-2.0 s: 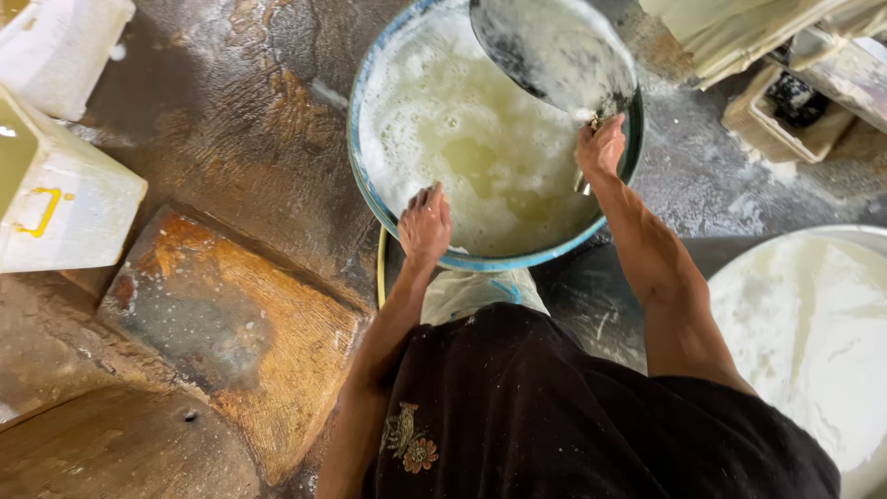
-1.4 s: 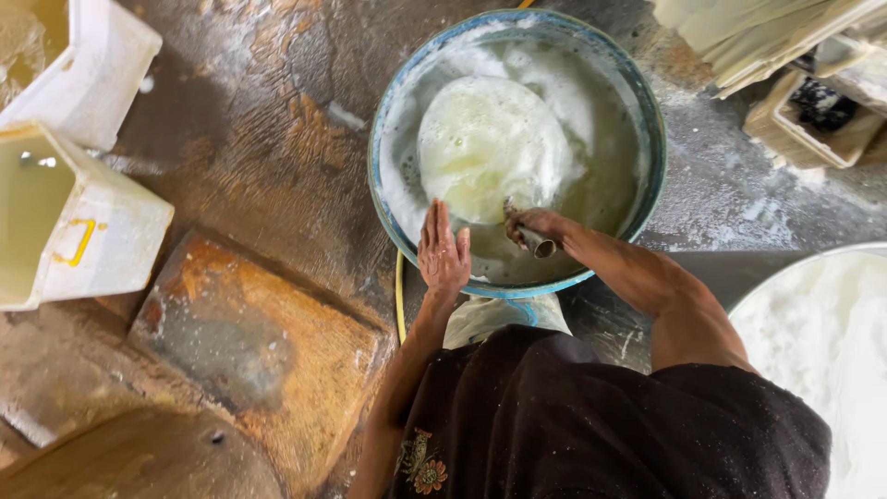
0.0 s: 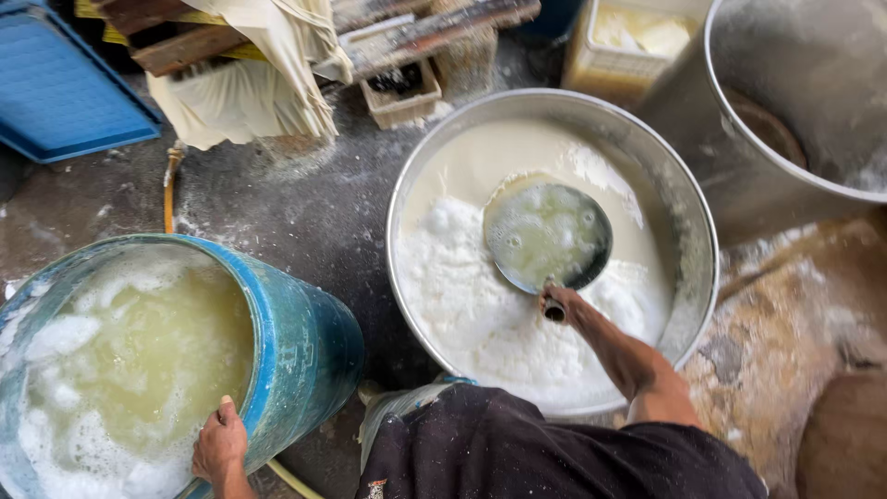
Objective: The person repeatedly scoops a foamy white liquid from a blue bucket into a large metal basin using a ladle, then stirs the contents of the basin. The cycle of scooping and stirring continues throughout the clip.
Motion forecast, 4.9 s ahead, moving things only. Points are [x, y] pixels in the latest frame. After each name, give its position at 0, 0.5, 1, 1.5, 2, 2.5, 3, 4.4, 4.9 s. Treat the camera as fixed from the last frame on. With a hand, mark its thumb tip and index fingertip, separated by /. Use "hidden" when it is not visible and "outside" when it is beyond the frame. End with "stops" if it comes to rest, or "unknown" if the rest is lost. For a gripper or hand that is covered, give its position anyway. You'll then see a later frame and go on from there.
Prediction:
large metal ladle with short handle: [547, 243] [578, 224] [367, 134] [123, 290] [162, 333] [184, 316] [427, 241] [613, 245] [498, 172]
left hand: [223, 396]/[222, 409] [230, 422]/[223, 430] [176, 439]/[165, 441] [132, 440]/[118, 445] [129, 442]/[104, 449] [126, 453]/[102, 458] [216, 388]/[201, 381] [233, 355]/[218, 360] [230, 354]/[216, 369]
right hand: [538, 286]/[537, 292] [576, 265]/[575, 270] [374, 231]/[374, 230] [186, 277]/[195, 252] [229, 348]/[231, 355] [265, 335]/[276, 342] [459, 295]/[461, 298] [612, 295]/[613, 292] [512, 200]/[516, 199]

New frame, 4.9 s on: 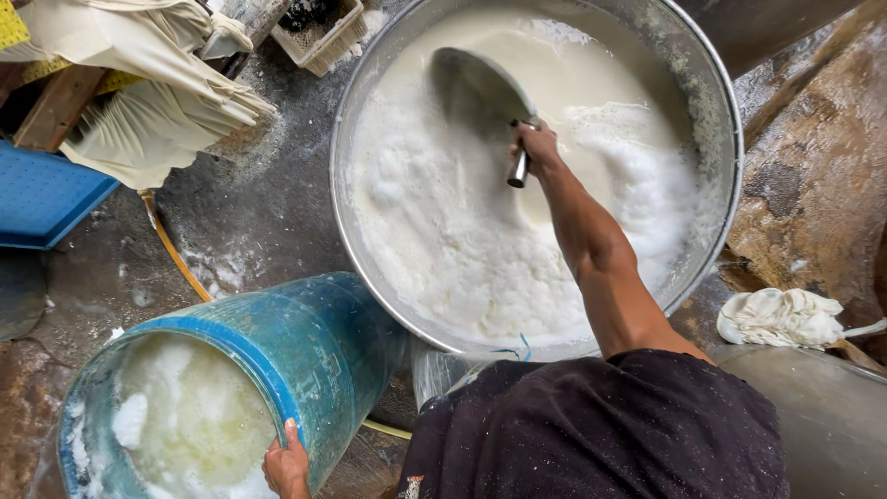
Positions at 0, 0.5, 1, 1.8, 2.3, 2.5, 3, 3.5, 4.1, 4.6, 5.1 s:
large metal ladle with short handle: [489, 94] [486, 155] [607, 197] [502, 123] [446, 165] [477, 183] [602, 212] [580, 196] [428, 128] [490, 182] [596, 227]
left hand: [289, 415]/[286, 425] [290, 418]/[282, 427] [284, 428]/[278, 433] [283, 422]/[275, 429] [283, 424]/[276, 435] [281, 429]/[269, 436] [288, 435]/[281, 440] [285, 430]/[273, 434] [286, 430]/[278, 439] [280, 435]/[269, 445] [269, 438]/[262, 443]
right hand: [518, 126]/[522, 120] [513, 177]/[519, 137] [645, 224]/[665, 192] [530, 174]/[536, 166] [473, 174]/[476, 142] [511, 196]/[510, 162] [645, 237]/[653, 211] [605, 248]/[608, 244] [468, 149]/[466, 131] [524, 192]/[524, 159] [637, 260]/[655, 227]

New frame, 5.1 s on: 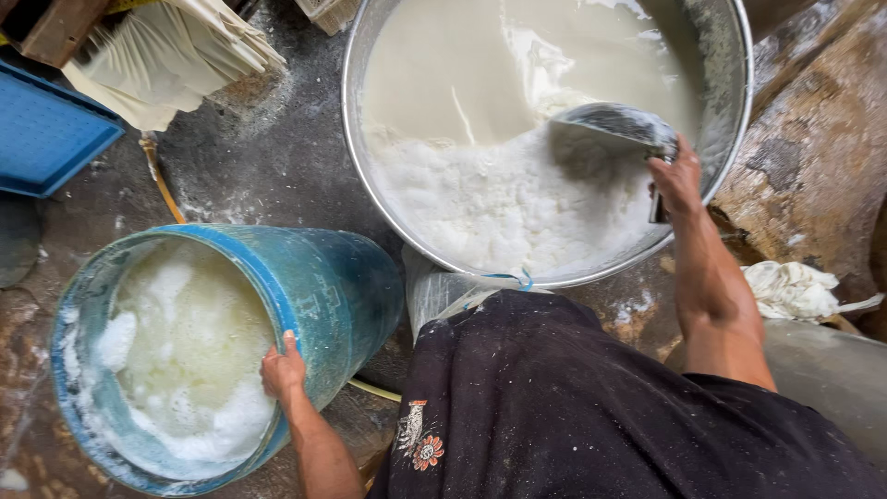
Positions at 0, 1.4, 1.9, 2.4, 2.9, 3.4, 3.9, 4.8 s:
large metal ladle with short handle: [614, 134] [465, 85] [570, 135] [584, 120] [449, 47] [461, 100] [600, 116] [494, 18]
left hand: [289, 331]/[280, 341] [279, 314]/[272, 330] [276, 328]/[272, 338] [284, 328]/[275, 339] [288, 343]/[286, 354] [270, 334]/[257, 347] [299, 319]/[292, 333] [311, 308]/[300, 322]
right hand: [652, 163]/[669, 133] [496, 90]/[496, 61] [589, 141]/[606, 134] [568, 136]/[570, 140] [484, 61]/[487, 66] [496, 99]/[497, 79] [636, 138]/[652, 110] [526, 63]/[530, 54]

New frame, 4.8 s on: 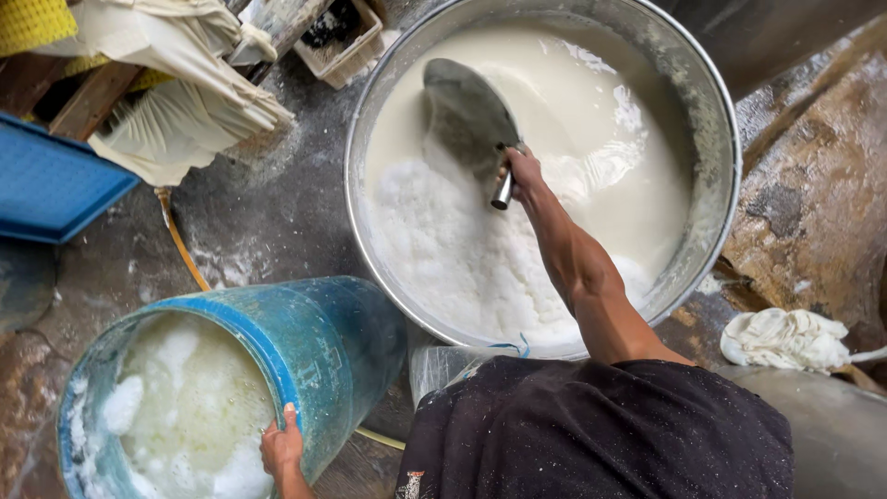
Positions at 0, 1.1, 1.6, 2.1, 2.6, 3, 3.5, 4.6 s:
large metal ladle with short handle: [473, 116] [503, 230] [409, 137] [129, 353] [200, 374] [202, 376] [285, 280] [516, 130]
left hand: [292, 399]/[282, 410] [268, 413]/[272, 408] [253, 453]/[253, 450] [209, 479]/[200, 484] [209, 484]/[188, 495] [216, 478]/[193, 489] [213, 477]/[215, 473] [277, 393]/[268, 402]
right hand: [504, 157]/[508, 147] [509, 242]/[524, 231] [461, 200]/[469, 177] [209, 333]/[219, 326] [260, 378]/[276, 375] [272, 370]/[282, 373] [362, 306]/[367, 310] [511, 189]/[510, 190]

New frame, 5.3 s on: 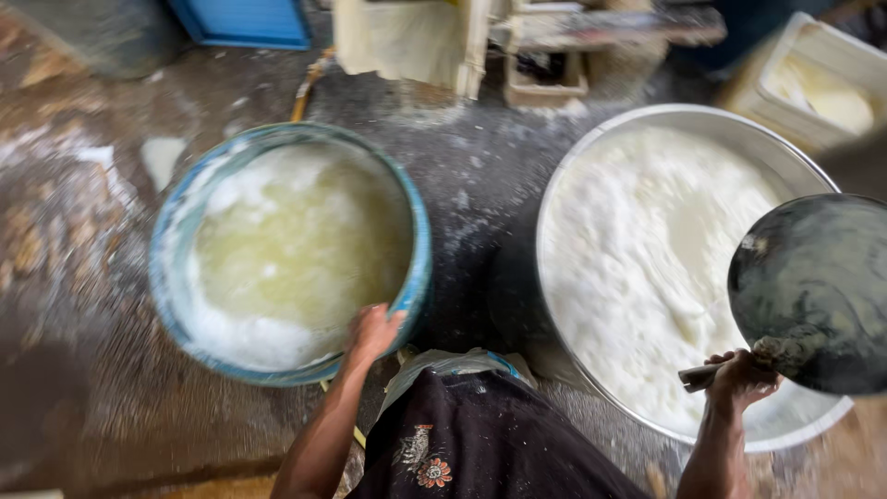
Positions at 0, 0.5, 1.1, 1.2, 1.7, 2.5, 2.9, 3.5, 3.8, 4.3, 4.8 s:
large metal ladle with short handle: [815, 297] [370, 146] [335, 220] [329, 225] [362, 189] [657, 231] [691, 227] [771, 350] [807, 344] [719, 231] [654, 187]
left hand: [401, 310]/[385, 312] [326, 290]/[316, 292] [304, 292]/[277, 287] [302, 291]/[269, 286] [296, 287]/[266, 277] [387, 270]/[362, 259] [366, 271]/[341, 274] [352, 260]/[332, 264] [359, 259]/[337, 262] [368, 268]/[348, 271] [375, 259]/[352, 264]
right hand: [743, 333]/[752, 335] [417, 216]/[422, 225] [370, 254]/[374, 262] [367, 256]/[368, 263] [421, 233]/[421, 245] [631, 280]/[632, 287] [653, 261]/[646, 268] [727, 390]/[724, 392] [769, 395]/[779, 397] [701, 273]/[702, 275] [659, 216]/[683, 205]

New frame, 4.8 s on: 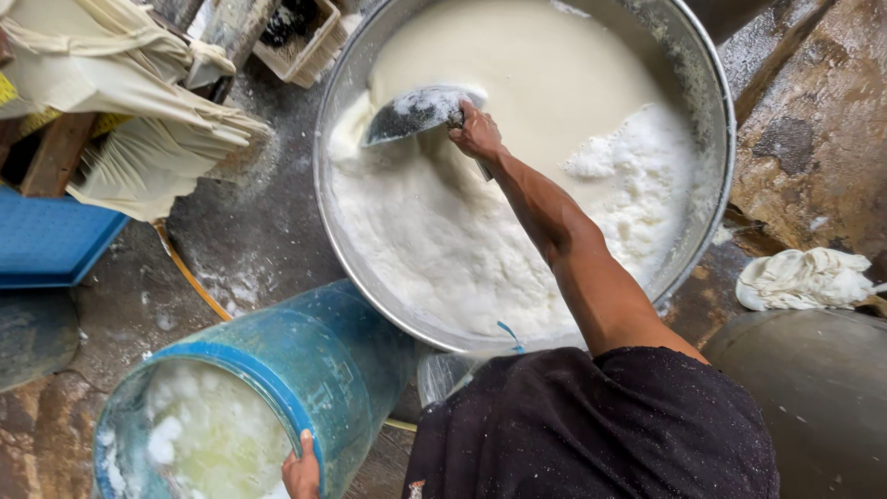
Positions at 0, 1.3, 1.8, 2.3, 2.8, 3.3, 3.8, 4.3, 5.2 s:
large metal ladle with short handle: [423, 114] [503, 127] [409, 97] [488, 141] [590, 188] [509, 143] [381, 115] [462, 152] [556, 167]
left hand: [305, 422]/[302, 432] [284, 431]/[282, 440] [305, 430]/[305, 440] [293, 430]/[287, 439] [292, 425]/[291, 434] [292, 418]/[289, 428] [285, 424]/[286, 437] [283, 430]/[280, 440] [280, 427]/[276, 437]
right hand: [453, 129]/[460, 97] [525, 181]/[532, 184] [455, 124]/[459, 113] [521, 158]/[527, 132] [624, 225]/[634, 212] [535, 194]/[540, 195] [429, 134]/[430, 122] [499, 161]/[501, 136] [577, 222]/[584, 218]

